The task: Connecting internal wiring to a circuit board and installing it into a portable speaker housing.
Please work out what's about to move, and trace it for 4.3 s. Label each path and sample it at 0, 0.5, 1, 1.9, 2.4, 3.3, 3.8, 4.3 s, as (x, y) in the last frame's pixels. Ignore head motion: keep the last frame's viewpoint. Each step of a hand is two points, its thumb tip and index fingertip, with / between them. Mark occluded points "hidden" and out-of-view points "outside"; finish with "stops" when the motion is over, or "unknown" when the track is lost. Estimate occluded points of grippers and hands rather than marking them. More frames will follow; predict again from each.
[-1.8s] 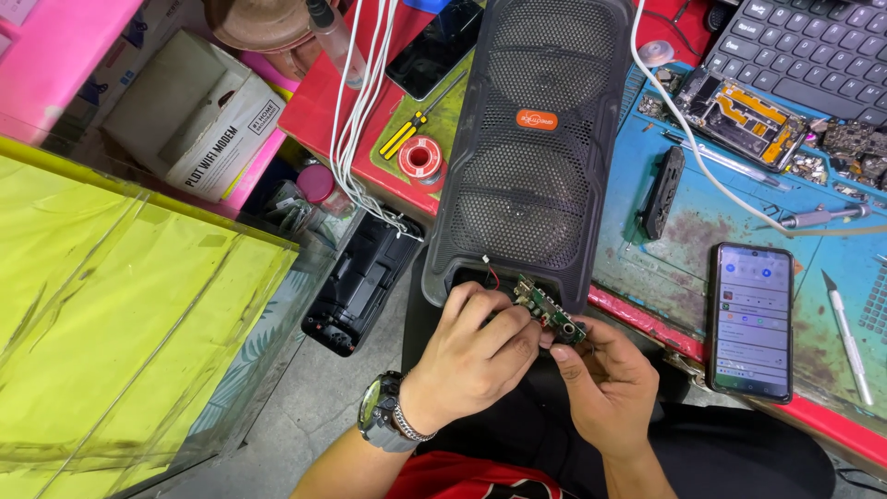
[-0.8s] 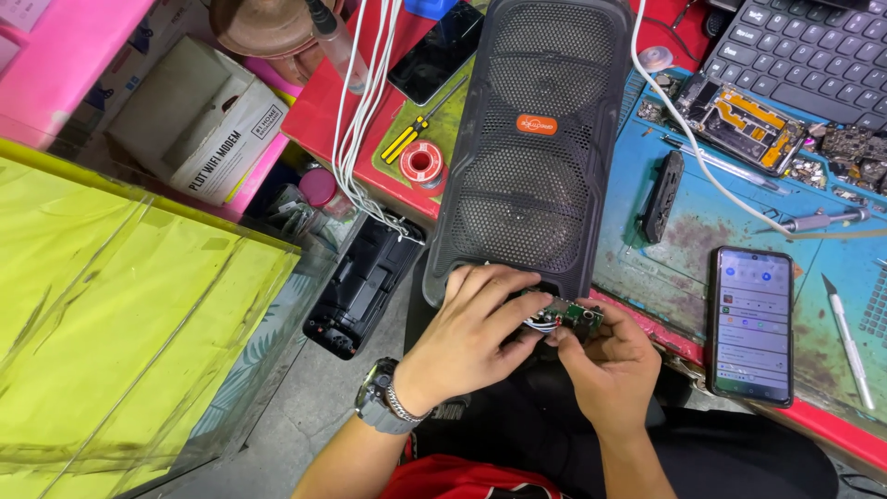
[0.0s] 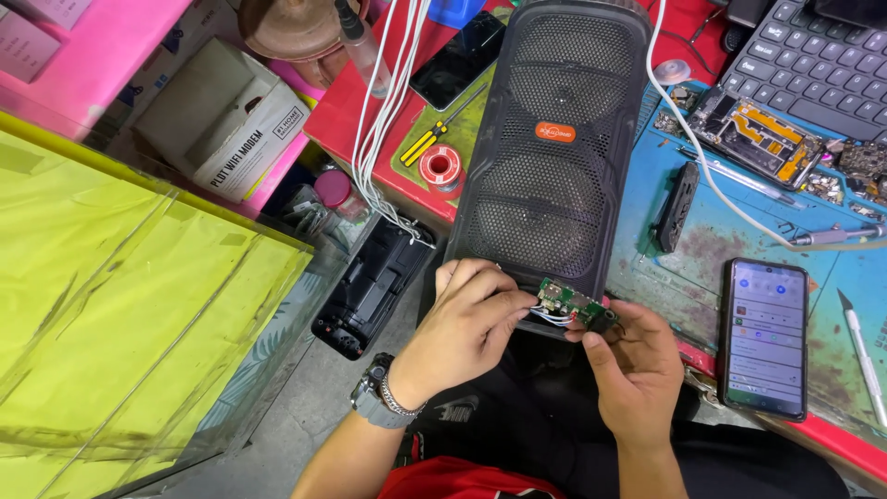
left hand: (525, 310)/(536, 304) (538, 316)/(538, 308) (533, 303)/(530, 302) (538, 304)/(533, 305) (537, 305)/(533, 306) (538, 302)/(538, 308) (480, 304)/(490, 272) (494, 291)/(488, 276)
right hand: (590, 335)/(611, 305) (582, 337)/(610, 327) (574, 331)/(605, 317) (567, 342)/(592, 312) (565, 341)/(590, 311) (564, 344)/(585, 318) (588, 338)/(609, 302) (591, 332)/(616, 296)

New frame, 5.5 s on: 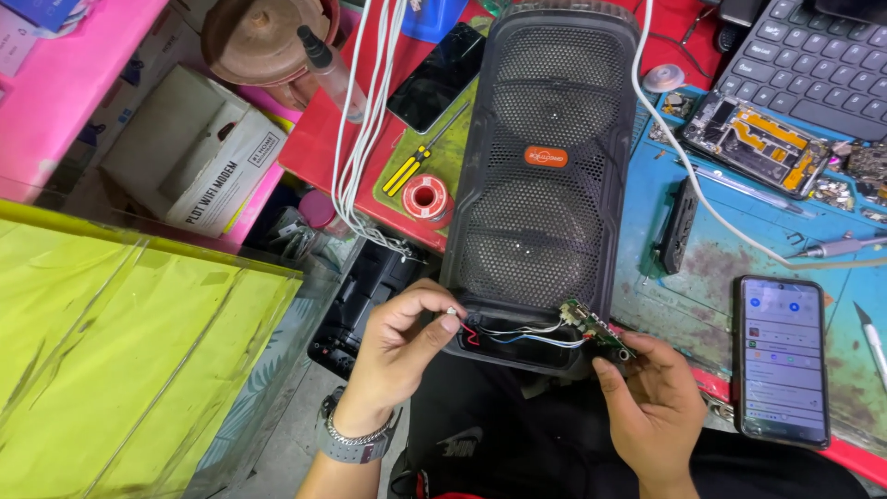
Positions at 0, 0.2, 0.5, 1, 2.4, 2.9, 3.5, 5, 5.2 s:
small green circuit board: (595, 328) (592, 329) (595, 328) (594, 328) (579, 340) (573, 360) (569, 361) (532, 342) (546, 366)
black plastic control panel cover: (678, 226) (678, 226) (678, 226) (678, 226) (678, 226) (678, 226) (678, 226) (676, 267) (625, 318)
red and black wire with white connector: (464, 327) (455, 323) (458, 332) (479, 341) (538, 349) (537, 354) (534, 361) (484, 351) hidden
left hand: (455, 318)/(463, 317) (437, 313)/(453, 318) (458, 332)/(456, 329) (474, 337)/(487, 331) (531, 353)/(540, 340) (535, 354)/(525, 355) (530, 358)/(520, 370) (525, 356)/(519, 309) (535, 374)/(547, 346)
right hand: (601, 366)/(628, 336) (601, 362)/(627, 336) (601, 362)/(625, 337) (601, 362)/(624, 335) (591, 380)/(620, 346) (581, 400)/(600, 375) (576, 403)/(597, 372) (710, 309)/(706, 319) (664, 362)/(653, 363)

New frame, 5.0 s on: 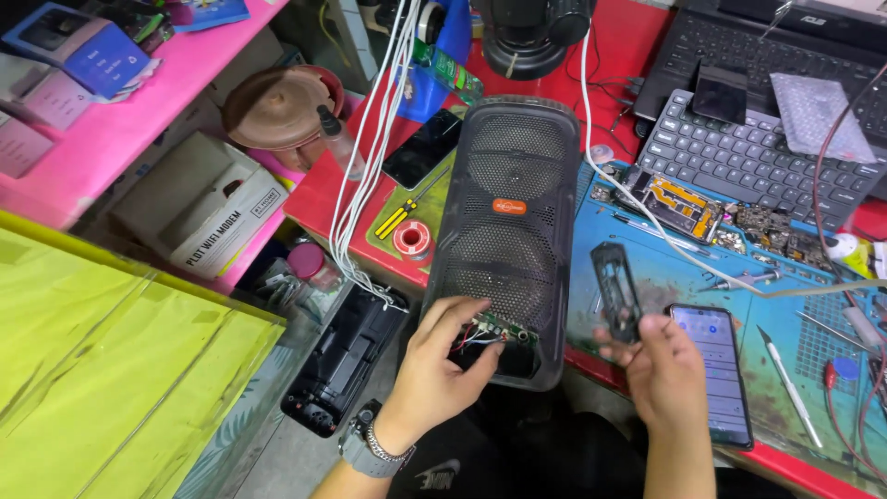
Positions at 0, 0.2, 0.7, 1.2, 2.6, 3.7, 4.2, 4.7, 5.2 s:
small green circuit board: (502, 330) (512, 347) (518, 354) (523, 363) (509, 373) (522, 386) (526, 387) (516, 375) (528, 374)
black plastic control panel cover: (617, 292) (580, 335) (570, 346) (550, 351) (544, 359) (546, 374) (553, 375) (564, 365) (551, 365)
left hand: (496, 343)/(491, 303) (505, 357)/(512, 328) (528, 387)/(523, 339) (528, 403)/(521, 329) (507, 416)/(504, 306) (522, 423)/(533, 339) (518, 419)/(538, 342) (518, 411)/(527, 337) (528, 410)/(531, 344)
right hand: (643, 322)/(642, 331) (612, 367)/(603, 369) (588, 391)/(590, 386) (587, 383)/(578, 379) (585, 385)/(572, 353) (554, 376)/(555, 371) (569, 373)/(574, 370) (574, 386)/(571, 352) (555, 399)/(568, 351)

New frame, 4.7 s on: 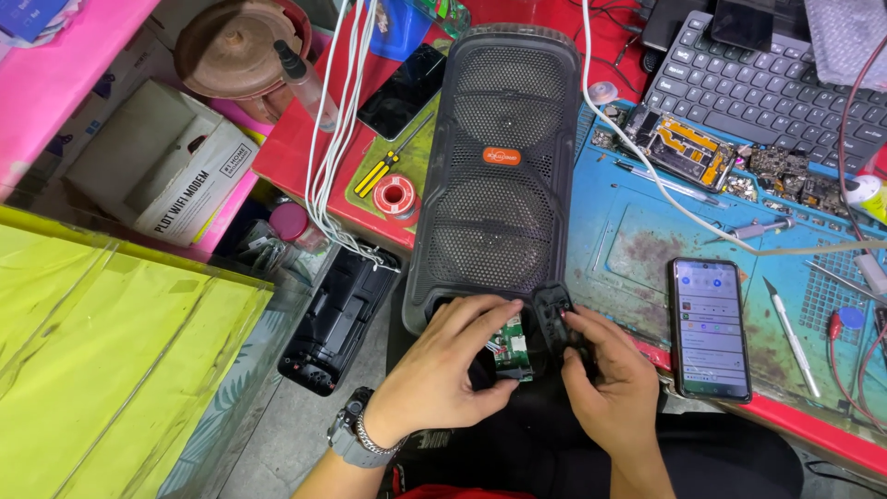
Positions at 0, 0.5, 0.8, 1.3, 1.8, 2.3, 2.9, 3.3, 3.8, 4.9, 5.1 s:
small green circuit board: (509, 345) (522, 344) (522, 340) (516, 335) (511, 323) (511, 325) (508, 319) (506, 318) (507, 318) (515, 316) (514, 315)
black plastic control panel cover: (560, 330) (546, 330) (541, 331) (545, 323) (551, 320) (551, 320) (560, 313) (565, 309) (566, 307) (554, 309) (558, 307)
left hand: (512, 382)/(520, 305) (522, 380)/(525, 313) (521, 375)/(522, 323) (522, 380)/(513, 322) (511, 371)/(520, 336) (511, 357)/(508, 352) (511, 362)/(517, 341) (508, 361)/(515, 337) (510, 360)/(516, 341) (518, 358)/(513, 342) (519, 358)/(512, 342)
right hand: (570, 351)/(568, 316) (550, 365)/(565, 314) (552, 377)/(550, 325) (563, 371)/(562, 326) (579, 371)/(567, 332) (574, 373)/(574, 335) (600, 353)/(588, 322) (607, 351)/(597, 319) (607, 352)/(599, 320) (576, 359)/(586, 329) (575, 359)/(585, 331)

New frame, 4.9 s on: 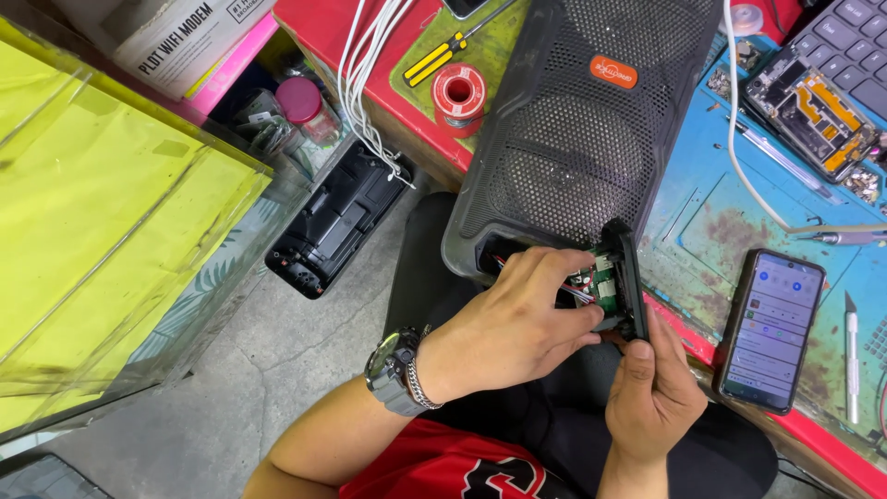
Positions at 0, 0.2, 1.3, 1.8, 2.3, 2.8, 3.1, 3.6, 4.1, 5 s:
small green circuit board: (603, 287) (603, 285) (602, 285) (598, 295) (595, 292) (610, 281) (605, 285) (588, 272) (592, 270) (590, 328)
black plastic control panel cover: (626, 281) (631, 280) (631, 280) (616, 286) (612, 286) (627, 271) (627, 280) (604, 259) (616, 258) (598, 313)
red and black wire with white connector: (500, 261) (499, 262) (498, 262) (497, 260) (520, 269) (545, 280) (561, 286) (552, 274) (558, 272) hidden
left hand: (595, 337)/(593, 317) (596, 337)/(592, 317) (593, 338)/(583, 325) (593, 340)/(584, 325) (591, 343)/(590, 321) (580, 303)/(602, 261) (561, 269)/(607, 224) (552, 266)/(590, 229) (553, 264)/(590, 229) (562, 304)/(565, 305)
right hand: (640, 344)/(657, 311) (640, 344)/(655, 314) (640, 345)/(656, 315) (629, 348)/(638, 315) (627, 353)/(635, 312) (606, 318)/(652, 286) (610, 322)/(654, 290) (588, 297)/(633, 264) (599, 294)/(633, 262) (612, 316)/(641, 339)

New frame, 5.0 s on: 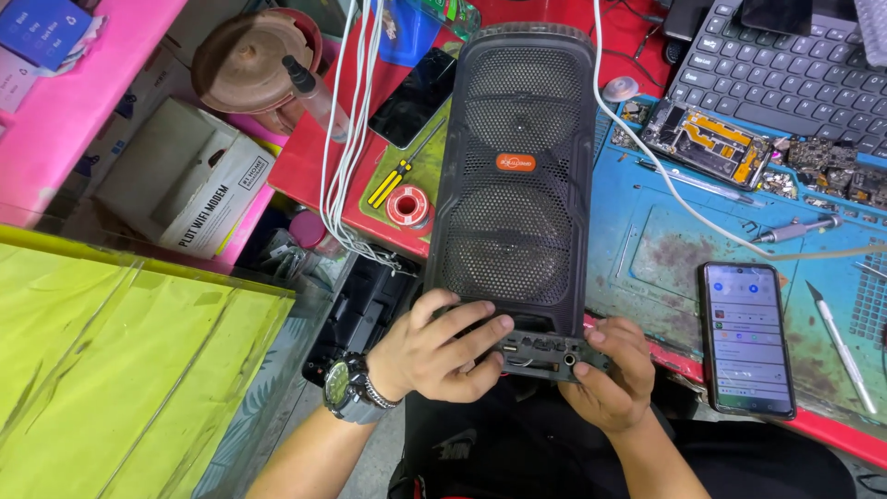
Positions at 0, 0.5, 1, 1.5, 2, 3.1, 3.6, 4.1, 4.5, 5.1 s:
small green circuit board: (534, 369) (531, 370) (528, 373) (491, 294) (474, 300) (489, 302) (466, 294) (481, 293) stops
black plastic control panel cover: (538, 355) (537, 358) (536, 360) (487, 277) (474, 284) (487, 283) (469, 274) (475, 277) stops
red and black wire with white connector: hidden hidden hidden (463, 320) (440, 327) (453, 331) (436, 323) (449, 328) stops
left hand: (497, 354)/(499, 354) (486, 365)/(490, 370) (486, 365)/(490, 370) (459, 319)/(460, 277) (443, 328)/(444, 274) (450, 330)/(456, 276) (444, 319)/(439, 268) (451, 328)/(445, 273) stops
right hand: (564, 354)/(583, 369) (553, 342)/(577, 376) (556, 345)/(575, 377) (624, 333)/(630, 315) (615, 292)/(607, 285) (688, 179)/(688, 174) (556, 285)/(552, 271) (525, 290)/(509, 275) (525, 290)/(517, 287) (526, 285)/(517, 264)

